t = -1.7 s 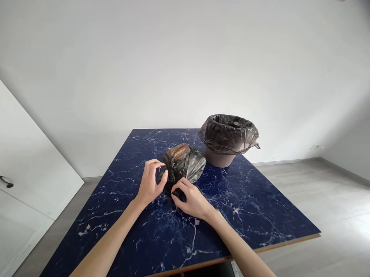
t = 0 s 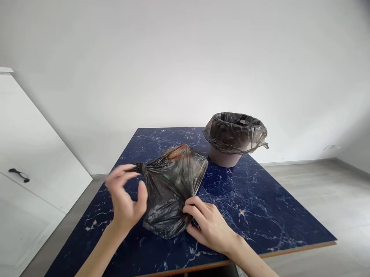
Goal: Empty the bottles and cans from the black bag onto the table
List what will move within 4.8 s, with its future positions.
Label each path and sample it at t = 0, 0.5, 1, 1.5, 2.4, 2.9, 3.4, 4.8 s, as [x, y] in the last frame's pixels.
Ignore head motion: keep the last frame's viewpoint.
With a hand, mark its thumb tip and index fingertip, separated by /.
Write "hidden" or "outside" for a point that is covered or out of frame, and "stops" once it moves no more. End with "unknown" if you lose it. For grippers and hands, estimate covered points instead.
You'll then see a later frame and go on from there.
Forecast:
black plastic bag: [173, 189] [173, 193] [172, 193] [178, 186] [179, 175] [176, 175] [172, 173] [179, 174]
clear bottle with teal cap: hidden hidden hidden hidden [184, 179] [177, 181] [167, 176] [122, 154]
left hand: [144, 181]/[138, 174] [163, 200]/[164, 200] [171, 198]/[172, 178] [184, 189]/[185, 161] [172, 189]/[176, 174] [162, 183]/[161, 178] [153, 174]/[150, 172] [108, 141]/[102, 140]
right hand: [192, 218]/[182, 214] [199, 229]/[179, 223] [209, 165]/[208, 158] [205, 163]/[204, 159] [216, 160]/[216, 157] [216, 160]/[217, 158] [216, 160]/[216, 158] [222, 158]/[226, 165]

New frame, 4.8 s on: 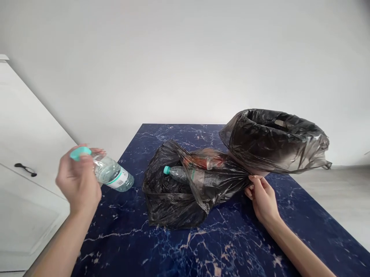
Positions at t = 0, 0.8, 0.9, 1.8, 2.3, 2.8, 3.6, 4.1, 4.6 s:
black plastic bag: [188, 186] [190, 187] [191, 187] [193, 192] [189, 193] [188, 193] [190, 192] [195, 196] [199, 201]
clear bottle with teal cap: [108, 172] [115, 161] stops
clear bottle with teal cap: [191, 176] [191, 176] [191, 176] [189, 187] [95, 203] [89, 190] [90, 186] stops
right hand: [248, 173]/[253, 181] [245, 175]/[249, 181] [244, 175]/[249, 181] [245, 175]/[249, 181] [246, 175]/[250, 181] [246, 175]/[250, 182] [247, 174]/[250, 181] [235, 180]/[233, 179] [245, 188]/[235, 176]

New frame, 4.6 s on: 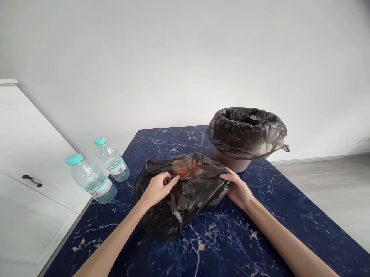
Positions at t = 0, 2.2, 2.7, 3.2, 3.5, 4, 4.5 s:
black plastic bag: [184, 191] [190, 195] [196, 195] [218, 198] [230, 199] [236, 198] [244, 196]
left hand: [181, 176]/[172, 187] [179, 197]/[186, 182] [168, 198]/[177, 186] [174, 207]/[178, 204] [178, 208]/[184, 200] [173, 211]/[186, 198] [174, 208]/[187, 192]
right hand: [220, 176]/[214, 167] [236, 169]/[228, 168] [248, 168]/[245, 163] unknown

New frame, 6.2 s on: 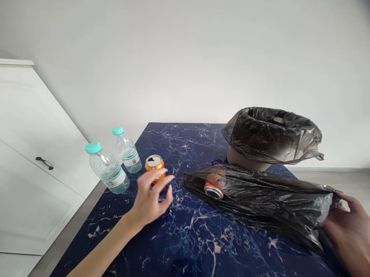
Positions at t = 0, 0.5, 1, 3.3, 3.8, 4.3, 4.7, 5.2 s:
black plastic bag: [263, 200] [261, 199] [265, 200] [265, 202] [259, 205] [268, 216] [267, 233] [286, 267]
orange soda can: [155, 168] [148, 166] stops
orange soda can: [214, 186] [214, 186] [218, 186] [134, 184] stops
left hand: [169, 187]/[173, 176] [169, 183]/[168, 171] [226, 194]/[222, 168] [158, 219]/[156, 195] [162, 215]/[163, 196] outside/[248, 232] outside [239, 244]/[234, 222]
right hand: [331, 198]/[331, 189] [326, 197]/[324, 188] [326, 194]/[324, 188] [331, 200]/[330, 191] [319, 204]/[321, 198] [334, 211]/[320, 202] [344, 241]/[331, 218] outside/[323, 213]

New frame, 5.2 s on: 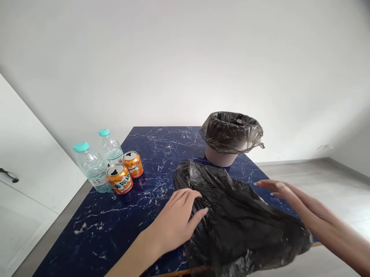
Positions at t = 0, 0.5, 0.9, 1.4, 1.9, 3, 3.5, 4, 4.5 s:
black plastic bag: [234, 219] [206, 218] [204, 219] [187, 206] [188, 210] [187, 203] [184, 213] [189, 220] [196, 193]
left hand: [205, 211]/[204, 199] [181, 177]/[177, 167] [187, 153]/[183, 146] [161, 145]/[161, 139] [199, 227]/[200, 204] [173, 243]/[166, 256] unknown
right hand: [278, 191]/[260, 183] [233, 220]/[227, 194] [224, 218]/[219, 191] [228, 211]/[220, 192] [221, 236]/[210, 201] unknown

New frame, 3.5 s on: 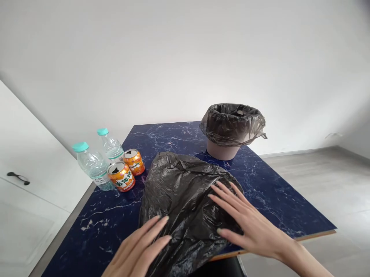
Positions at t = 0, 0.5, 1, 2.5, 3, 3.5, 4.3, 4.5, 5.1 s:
black plastic bag: [185, 208] [190, 215] [196, 188] [191, 197] [199, 214] [213, 197] [252, 184] [272, 182] [264, 187]
right hand: [220, 229]/[211, 195] [239, 248]/[218, 220] [226, 188]/[224, 197] [164, 255]/[159, 216] unknown

